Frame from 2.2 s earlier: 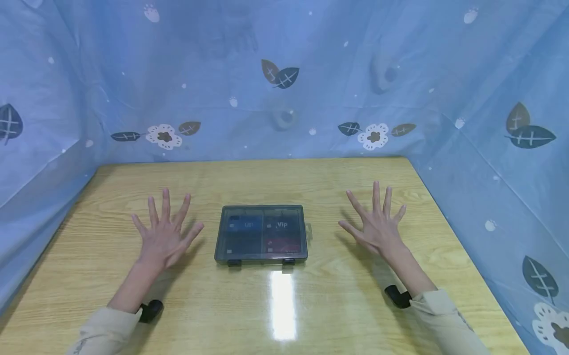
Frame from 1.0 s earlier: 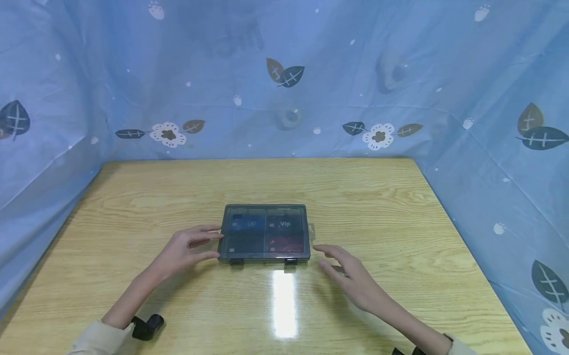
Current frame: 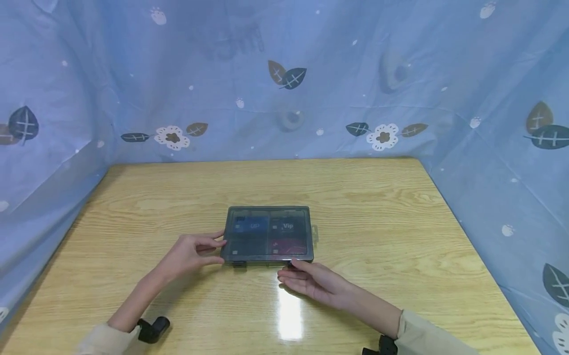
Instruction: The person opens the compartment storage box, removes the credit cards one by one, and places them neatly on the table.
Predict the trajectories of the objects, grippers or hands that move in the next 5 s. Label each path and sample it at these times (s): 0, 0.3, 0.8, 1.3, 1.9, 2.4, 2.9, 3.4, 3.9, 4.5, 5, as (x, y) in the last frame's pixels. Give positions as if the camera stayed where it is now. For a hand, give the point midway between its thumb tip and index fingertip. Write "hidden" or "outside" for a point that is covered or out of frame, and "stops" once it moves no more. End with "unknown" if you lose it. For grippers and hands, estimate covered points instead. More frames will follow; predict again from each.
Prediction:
right hand: (288, 267) (289, 266) (290, 266) (286, 268) (284, 274) (287, 286) (254, 280) (235, 272) (229, 268) (228, 270) (231, 274)

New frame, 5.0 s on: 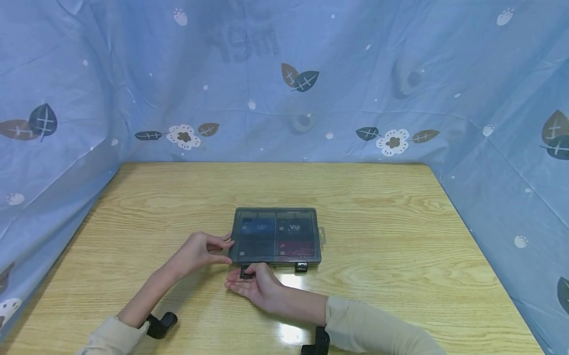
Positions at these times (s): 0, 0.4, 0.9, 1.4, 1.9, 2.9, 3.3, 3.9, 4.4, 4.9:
translucent gray compartment storage box: (275, 236) (275, 236) (275, 236) (275, 237) (274, 236) (276, 236) (276, 235) (275, 223) (276, 215) (276, 216)
left hand: (233, 256) (234, 257) (233, 257) (233, 258) (233, 258) (231, 245) (234, 255) stops
right hand: (239, 275) (239, 284) (257, 281) (295, 268) (323, 259) (315, 248) (317, 227) (318, 182) (313, 166) (310, 180)

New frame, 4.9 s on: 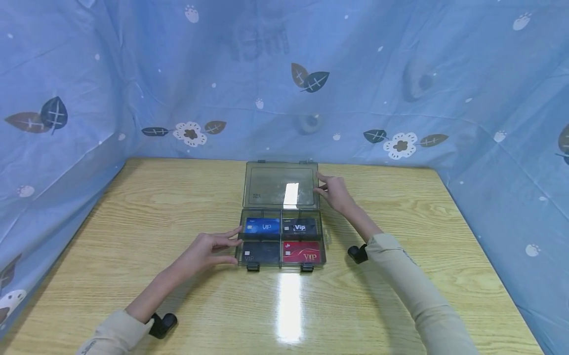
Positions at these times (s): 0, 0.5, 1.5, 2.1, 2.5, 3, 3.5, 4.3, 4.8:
right hand: (316, 181) (316, 188) (317, 193) (328, 196) (333, 206) (333, 227) (330, 255) (319, 257) (316, 259)

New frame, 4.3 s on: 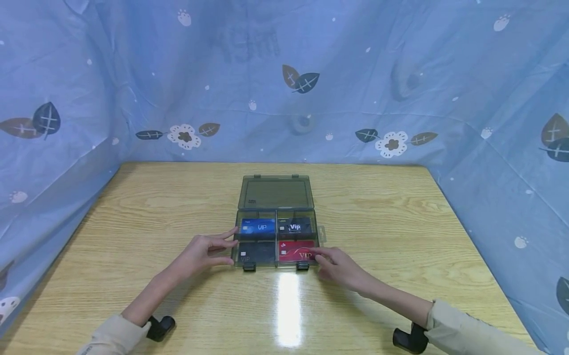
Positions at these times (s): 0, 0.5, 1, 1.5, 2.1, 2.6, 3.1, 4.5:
red VIP card: (297, 250) (297, 250) (295, 250) (295, 249) (293, 248) (294, 246) (305, 244) (356, 228)
right hand: (314, 256) (311, 258) (304, 262) (311, 257) (308, 252) (302, 242) (318, 241) (368, 227)

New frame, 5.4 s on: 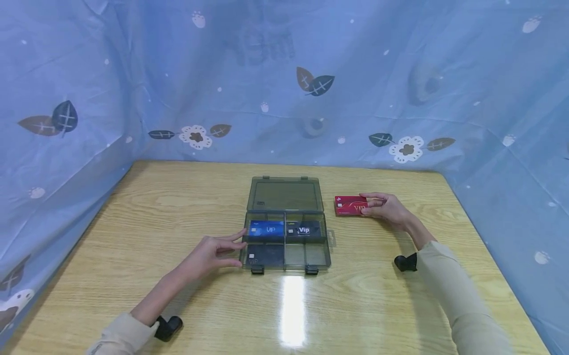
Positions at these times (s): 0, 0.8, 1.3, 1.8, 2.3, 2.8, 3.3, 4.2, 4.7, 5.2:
red VIP card: (352, 205) (353, 192) (352, 192) (352, 191) (353, 194) (354, 198) (357, 202) (356, 215) stops
right hand: (365, 204) (367, 192) (363, 189) (362, 189) (364, 192) (367, 197) (371, 201) (368, 214) stops

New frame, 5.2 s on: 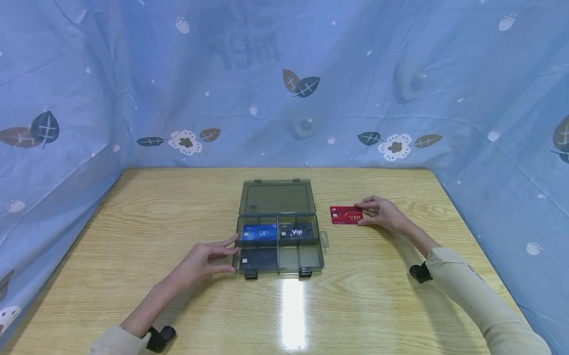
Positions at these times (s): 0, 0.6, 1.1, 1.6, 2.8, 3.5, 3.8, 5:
right hand: (360, 215) (360, 215) (369, 204) (371, 213) (331, 237) (313, 233) (310, 232) (307, 228)

